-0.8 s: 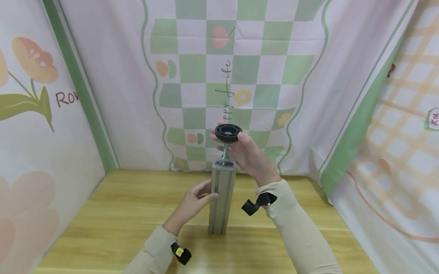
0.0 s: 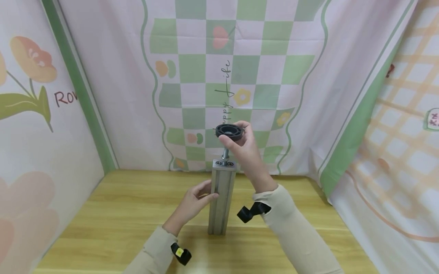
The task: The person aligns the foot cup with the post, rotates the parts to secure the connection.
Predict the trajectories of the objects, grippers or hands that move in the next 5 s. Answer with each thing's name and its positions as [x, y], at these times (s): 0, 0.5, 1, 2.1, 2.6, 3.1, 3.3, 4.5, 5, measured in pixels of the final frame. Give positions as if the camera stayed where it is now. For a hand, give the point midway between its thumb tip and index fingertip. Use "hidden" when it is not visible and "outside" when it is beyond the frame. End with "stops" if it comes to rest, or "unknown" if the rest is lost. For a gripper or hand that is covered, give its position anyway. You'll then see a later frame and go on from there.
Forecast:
right hand: [236, 131] [243, 123] [240, 125] [235, 130] [233, 131] [245, 119] [244, 118] [237, 130] [234, 128]

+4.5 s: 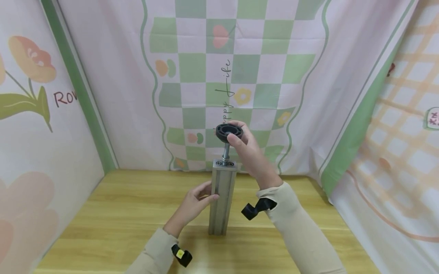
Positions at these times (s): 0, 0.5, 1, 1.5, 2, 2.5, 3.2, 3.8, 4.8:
right hand: [237, 129] [234, 128] [235, 125] [235, 128] [234, 128] [234, 130] [242, 122] [236, 127] [237, 131]

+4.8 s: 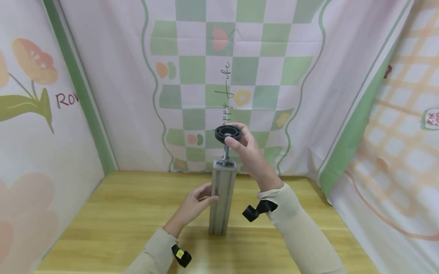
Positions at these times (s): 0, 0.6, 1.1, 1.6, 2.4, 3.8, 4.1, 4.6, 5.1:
right hand: [236, 131] [237, 128] [239, 123] [237, 125] [234, 130] [240, 121] [237, 127] [237, 129] [238, 131]

